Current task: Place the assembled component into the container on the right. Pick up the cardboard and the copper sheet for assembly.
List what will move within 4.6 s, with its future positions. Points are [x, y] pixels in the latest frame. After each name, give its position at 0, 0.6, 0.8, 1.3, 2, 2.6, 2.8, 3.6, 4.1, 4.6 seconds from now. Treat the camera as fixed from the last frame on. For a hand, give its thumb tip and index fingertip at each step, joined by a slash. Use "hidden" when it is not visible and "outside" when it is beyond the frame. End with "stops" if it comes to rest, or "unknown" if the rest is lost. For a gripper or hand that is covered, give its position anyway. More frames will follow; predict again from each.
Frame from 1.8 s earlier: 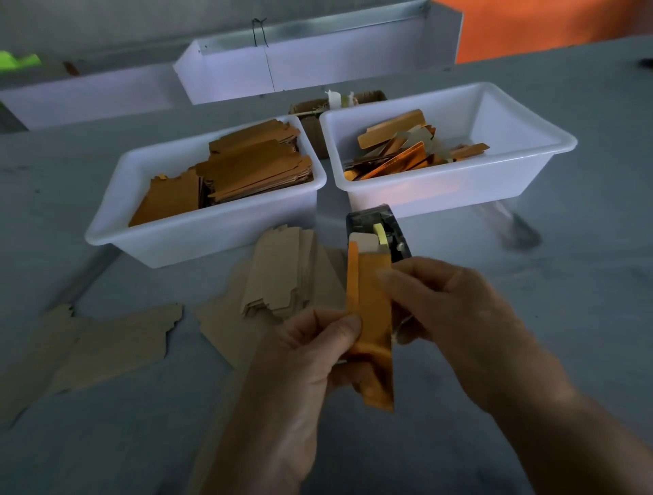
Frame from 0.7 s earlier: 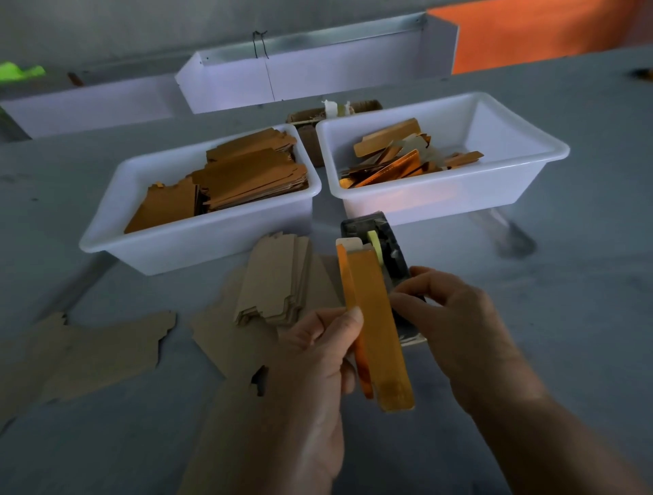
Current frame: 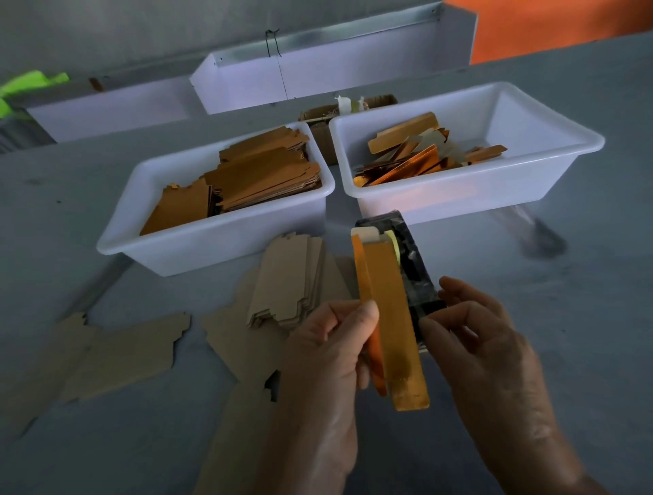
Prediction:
copper foil cardboard box: [389, 319] [413, 313] [405, 321] [399, 339] [404, 335] [396, 316] [396, 330] [384, 153] stops
copper foil cardboard box: [281, 278] [281, 278] [281, 278] [281, 278] [281, 278] [281, 278] [281, 278] [286, 281] [343, 311] [359, 316]
left hand: [375, 302]/[386, 323] [405, 288]/[410, 299] [395, 304]/[405, 318] [401, 325]/[412, 332] [394, 316]/[413, 332] [390, 320]/[400, 321] [391, 331]/[384, 290] [283, 303]/[289, 318] [352, 358]/[352, 378] [378, 331]/[334, 284]
right hand: [415, 324]/[420, 339] [431, 323]/[434, 334] [453, 311]/[451, 307] [414, 351]/[378, 289] [389, 334]/[400, 258] [388, 332]/[408, 255] [387, 331]/[389, 312] [389, 255]/[376, 250] [341, 325]/[343, 343] [384, 320]/[361, 326]

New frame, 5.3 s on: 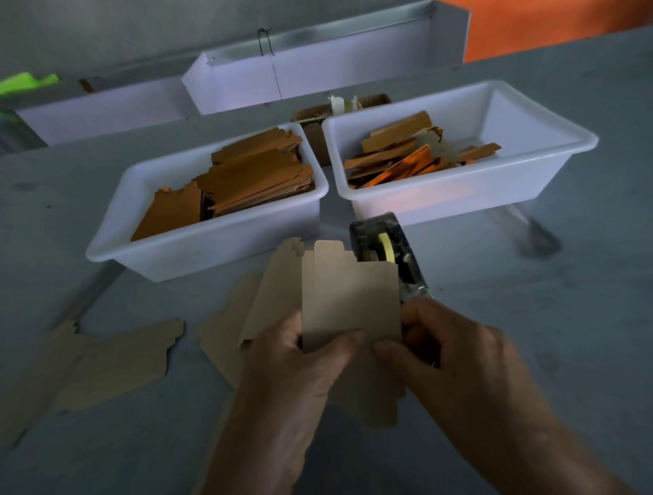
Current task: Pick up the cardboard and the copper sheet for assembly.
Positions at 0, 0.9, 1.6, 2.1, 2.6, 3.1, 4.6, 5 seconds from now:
copper foil cardboard box: [351, 327] [363, 325] [351, 348] [328, 348] [345, 352] [369, 357] [366, 320] [375, 321]
left hand: [370, 333]/[364, 311] [379, 321]/[371, 352] [327, 309]/[343, 340] [316, 321]/[319, 314] [358, 324]/[367, 326] [371, 365]/[366, 350] [346, 339]/[351, 331] [372, 358]/[370, 348]
right hand: [377, 351]/[389, 348] [363, 342]/[382, 352] [365, 347]/[373, 361] [365, 319]/[347, 320] [362, 349]/[342, 345] [379, 338]/[349, 325] [355, 294]/[346, 309] [367, 283]/[373, 321]

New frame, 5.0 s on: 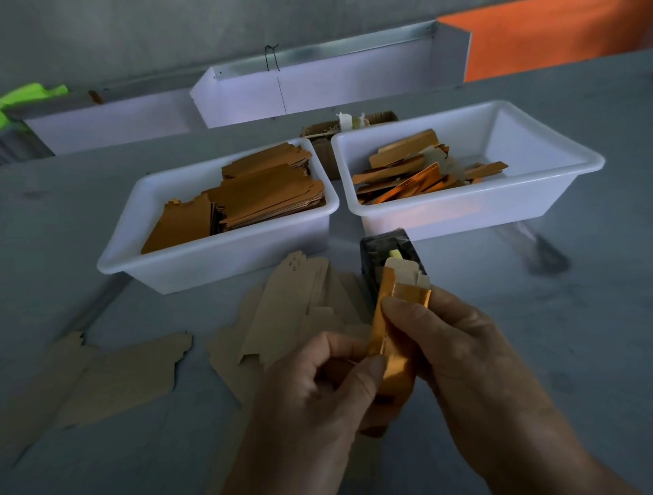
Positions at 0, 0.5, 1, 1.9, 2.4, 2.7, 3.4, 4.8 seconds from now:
copper foil cardboard box: [396, 342] [365, 362] [359, 369] [388, 368] [391, 365] [391, 356] [422, 334] [396, 353]
left hand: [394, 380]/[388, 368] [366, 364]/[364, 360] [356, 367]/[365, 378] [377, 355]/[383, 372] [382, 351]/[386, 366] [384, 348]/[389, 354] [410, 324]/[410, 327] [406, 338]/[414, 347]
right hand: [385, 302]/[391, 341] [406, 294]/[394, 290] [428, 320]/[420, 320] [439, 347]/[438, 346] [439, 360]/[449, 376] [431, 355]/[441, 371] [432, 363]/[446, 373] [394, 361]/[390, 279]

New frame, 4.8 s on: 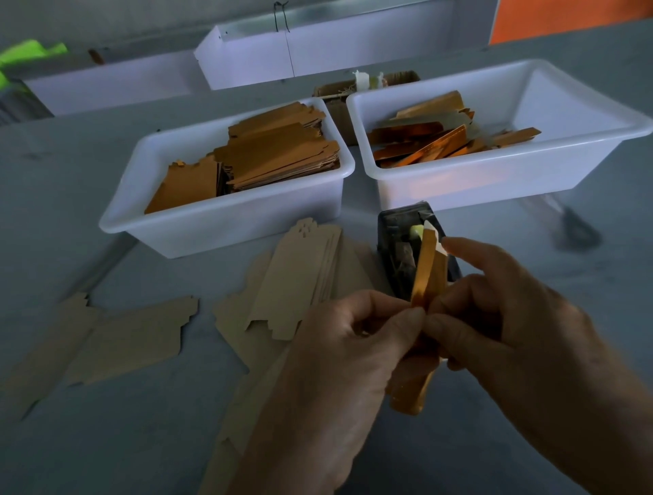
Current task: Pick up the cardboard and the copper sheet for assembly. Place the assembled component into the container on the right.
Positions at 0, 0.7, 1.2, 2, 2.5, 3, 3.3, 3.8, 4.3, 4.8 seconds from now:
copper foil cardboard box: [423, 318] [412, 305] [444, 167] [440, 131] stops
copper foil cardboard box: [255, 403] [255, 403] [287, 377] [326, 345] [340, 287] [339, 251] [352, 258] [346, 281] [389, 297] [410, 278]
left hand: [431, 305]/[439, 315] [402, 302]/[416, 296] unknown
right hand: [416, 329]/[416, 241] [407, 312]/[404, 288] [450, 159]/[451, 157] [468, 239]/[447, 219] [440, 242]/[421, 232] [371, 262]/[370, 236] [373, 272]/[365, 247] [354, 293]/[350, 260] [397, 272]/[374, 251] [395, 276]/[388, 264]

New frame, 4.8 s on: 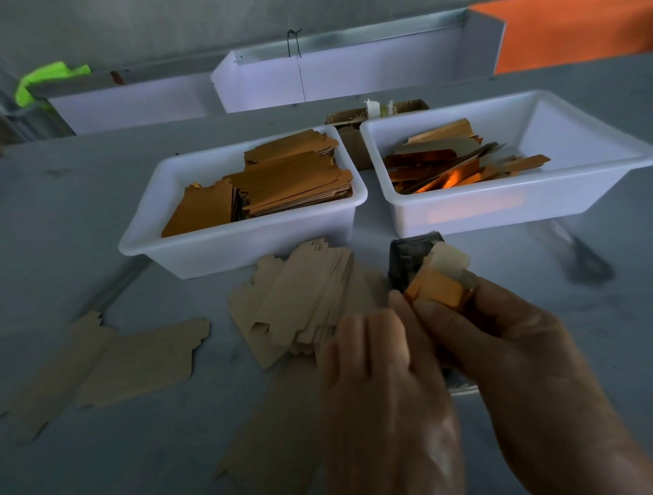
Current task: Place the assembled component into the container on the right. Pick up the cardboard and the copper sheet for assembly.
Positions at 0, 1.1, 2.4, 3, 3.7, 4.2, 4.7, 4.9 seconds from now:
copper foil cardboard box: [426, 316] [428, 381] [472, 360] [457, 378] [457, 374] [466, 377] [486, 368] [475, 388]
left hand: [398, 348]/[397, 333] [421, 367]/[426, 364] [460, 324]/[463, 327] [462, 333]/[461, 333] [467, 356]/[476, 350] [455, 340]/[470, 353] [476, 348]/[477, 347] [470, 365]/[471, 346]
right hand: [412, 313]/[404, 301] [461, 343]/[456, 348] [481, 369]/[489, 385] [460, 381]/[463, 277] [441, 356]/[468, 259] [444, 365]/[460, 260] [463, 359]/[494, 230] [453, 391]/[457, 302]

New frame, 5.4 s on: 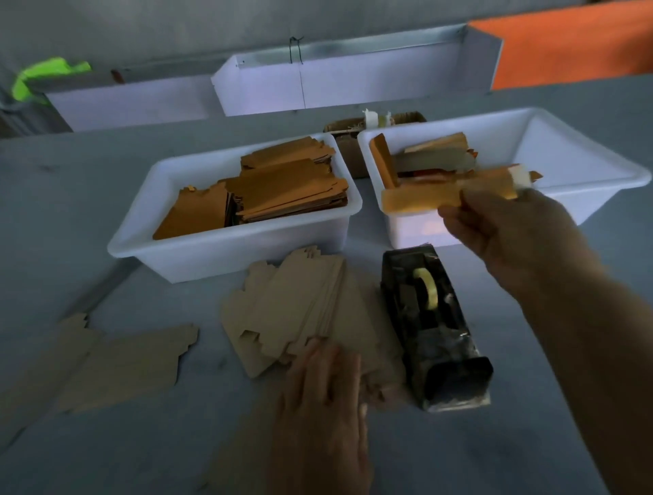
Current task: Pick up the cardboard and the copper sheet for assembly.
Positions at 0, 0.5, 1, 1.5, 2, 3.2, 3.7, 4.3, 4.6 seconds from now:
copper foil cardboard box: [456, 191] [432, 186] stops
copper foil cardboard box: [288, 301] [288, 301] [296, 303] [292, 320] [301, 302] [351, 359] [344, 360] [402, 404] [402, 361]
left hand: [370, 399]/[353, 366] [345, 367]/[331, 364] [293, 315]/[268, 308] [289, 335]/[278, 329] [257, 300]/[262, 299] [374, 339]/[363, 327] [366, 336]/[379, 368] [394, 381]/[390, 355] [377, 370]/[373, 359]
right hand: [465, 189]/[466, 181] [472, 269]/[472, 232] [447, 302]/[432, 285] [443, 310]/[428, 289] [429, 330]/[413, 316] [370, 398]/[367, 368] [365, 372]/[345, 346] [405, 384]/[385, 332] [401, 375]/[383, 328]

